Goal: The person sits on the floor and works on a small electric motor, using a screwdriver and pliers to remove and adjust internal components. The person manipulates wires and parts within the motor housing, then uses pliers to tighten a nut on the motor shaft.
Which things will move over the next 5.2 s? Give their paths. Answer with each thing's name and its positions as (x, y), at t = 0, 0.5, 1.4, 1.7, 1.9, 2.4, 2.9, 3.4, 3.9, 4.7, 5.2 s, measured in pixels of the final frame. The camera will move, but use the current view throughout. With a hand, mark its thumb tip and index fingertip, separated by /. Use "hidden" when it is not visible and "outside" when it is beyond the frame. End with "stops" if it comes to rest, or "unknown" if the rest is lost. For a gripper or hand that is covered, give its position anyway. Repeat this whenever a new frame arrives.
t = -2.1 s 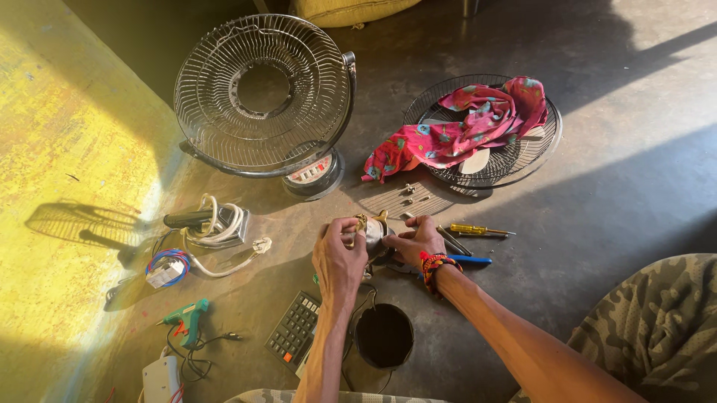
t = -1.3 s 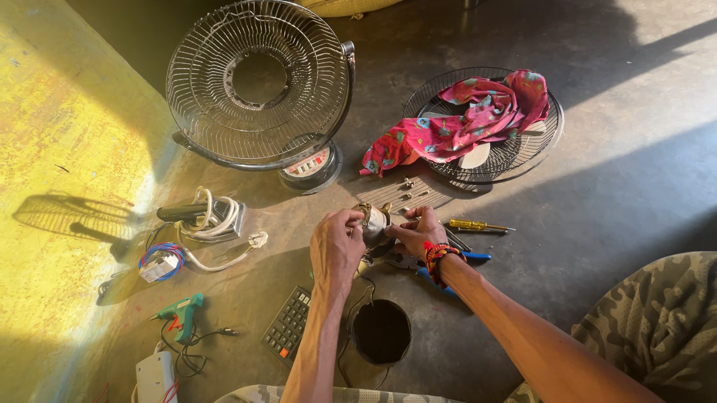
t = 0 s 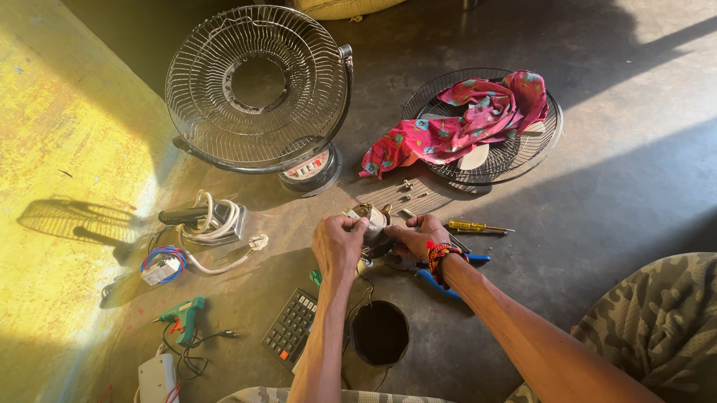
left hand: (367, 217)/(357, 225) (360, 228)/(359, 228) (362, 225)/(351, 229) (359, 229)/(352, 227) (361, 230)/(352, 231) (363, 228)/(354, 233) (361, 230)/(353, 234) (362, 226)/(353, 230) (360, 232)/(351, 234) (390, 236)/(369, 215) (414, 240)/(408, 219)
right hand: (389, 230)/(411, 226) (384, 236)/(411, 226) (384, 235)/(409, 226) (384, 235)/(408, 226) (385, 235)/(408, 227) (384, 237)/(407, 227) (385, 238)/(408, 227) (386, 236)/(408, 225) (381, 239)/(404, 229) (464, 240)/(469, 235) (450, 228)/(458, 222)

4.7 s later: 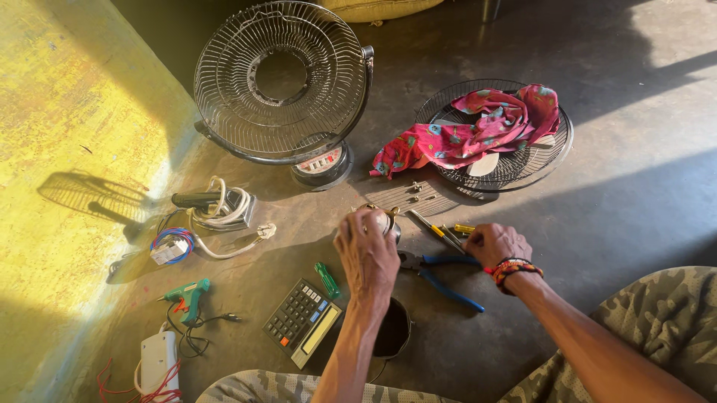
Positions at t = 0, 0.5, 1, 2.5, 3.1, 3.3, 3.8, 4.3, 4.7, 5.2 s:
small metal fan motor: (380, 226) (371, 225) (371, 221) (367, 230) (365, 228) (371, 226) (373, 230) (368, 234) (368, 235) (364, 239)
long thin metal bolt: hidden hidden (434, 224) (431, 229) (455, 233) (434, 233) (440, 236) (436, 240) stops
left hand: (397, 234)/(378, 212) (421, 239)/(417, 218) (414, 234)/(414, 230) (415, 236)/(412, 234) (410, 231)/(402, 234) (430, 236)/(421, 236) (397, 254)/(362, 214) (399, 251)/(355, 221) (388, 256)/(354, 222) (384, 260)/(349, 223)
right hand: (468, 244)/(472, 240) (455, 231)/(464, 226) (443, 214)/(447, 216) (447, 219)/(445, 218) (449, 216)/(440, 216) (441, 224)/(433, 229) (439, 234)/(435, 244) (434, 239)/(431, 248) stops

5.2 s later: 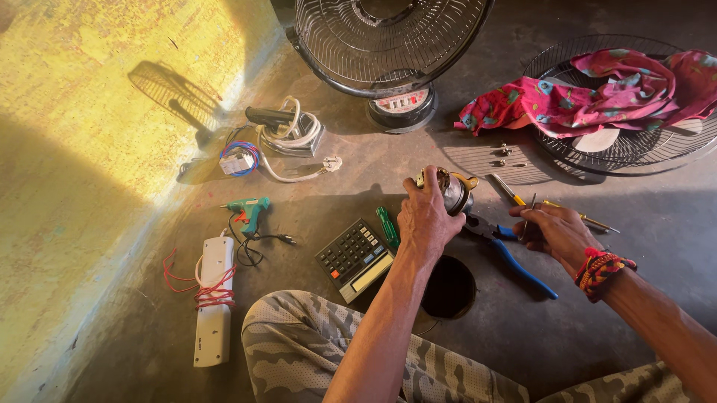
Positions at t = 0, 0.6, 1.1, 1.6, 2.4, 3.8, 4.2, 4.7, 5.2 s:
small metal fan motor: (448, 191) (449, 193) (436, 188) (432, 191) (437, 205) (319, 203) (264, 243) (239, 273) (237, 292)
long thin metal bolt: (529, 214) (520, 226) (475, 190) (477, 194) (478, 210) (338, 178) (264, 211) (253, 231) (264, 257)
black cup-shaped motor cover: (447, 288) (447, 288) (447, 288) (447, 288) (447, 288) (422, 257) (386, 275) (363, 290) (346, 296)
left hand: (463, 218)/(434, 171) (464, 220)/(437, 169) (446, 222)/(436, 157) (439, 222)/(422, 158) (435, 240)/(430, 174) (341, 215)/(290, 202) (287, 253)/(233, 249) (258, 282)/(205, 277) (255, 303)/(214, 290)
right hand: (525, 213)/(512, 214) (510, 211)/(505, 212) (475, 200)/(480, 201) (477, 204)/(483, 204) (482, 224)/(485, 222) (343, 183)/(345, 177) (277, 216)/(277, 208) (265, 229)/(267, 223) (272, 253)/(269, 246)

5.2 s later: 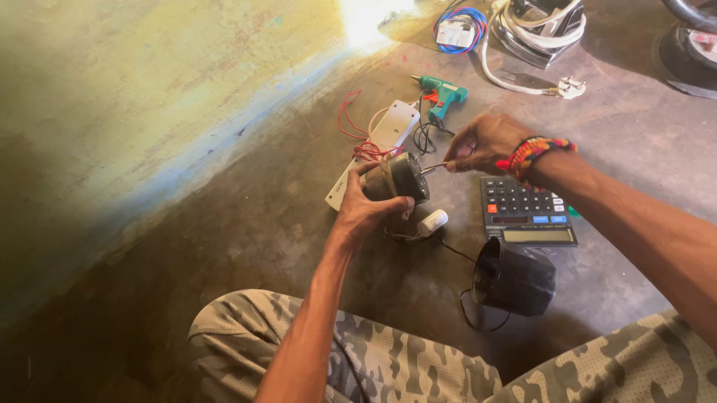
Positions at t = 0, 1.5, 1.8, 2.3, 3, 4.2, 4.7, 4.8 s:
small metal fan motor: (395, 181) (395, 184) (400, 184) (400, 184) (405, 180) (414, 180) stops
long thin metal bolt: (438, 166) (436, 154) (441, 151) (442, 158) (432, 163) (448, 182) stops
left hand: (408, 205)/(375, 164) (396, 216)/(373, 164) (399, 217)/(376, 165) (400, 218)/(376, 165) (414, 209)/(380, 154) (414, 199)/(398, 156) (413, 193)/(399, 153) (412, 192)/(398, 153)
right hand: (451, 168)/(449, 158) (425, 162)/(424, 154) (427, 160)/(428, 154) (428, 165)/(430, 159) (441, 166)/(444, 158) (462, 192)/(457, 185) (457, 186)/(457, 189) (456, 186)/(456, 188)

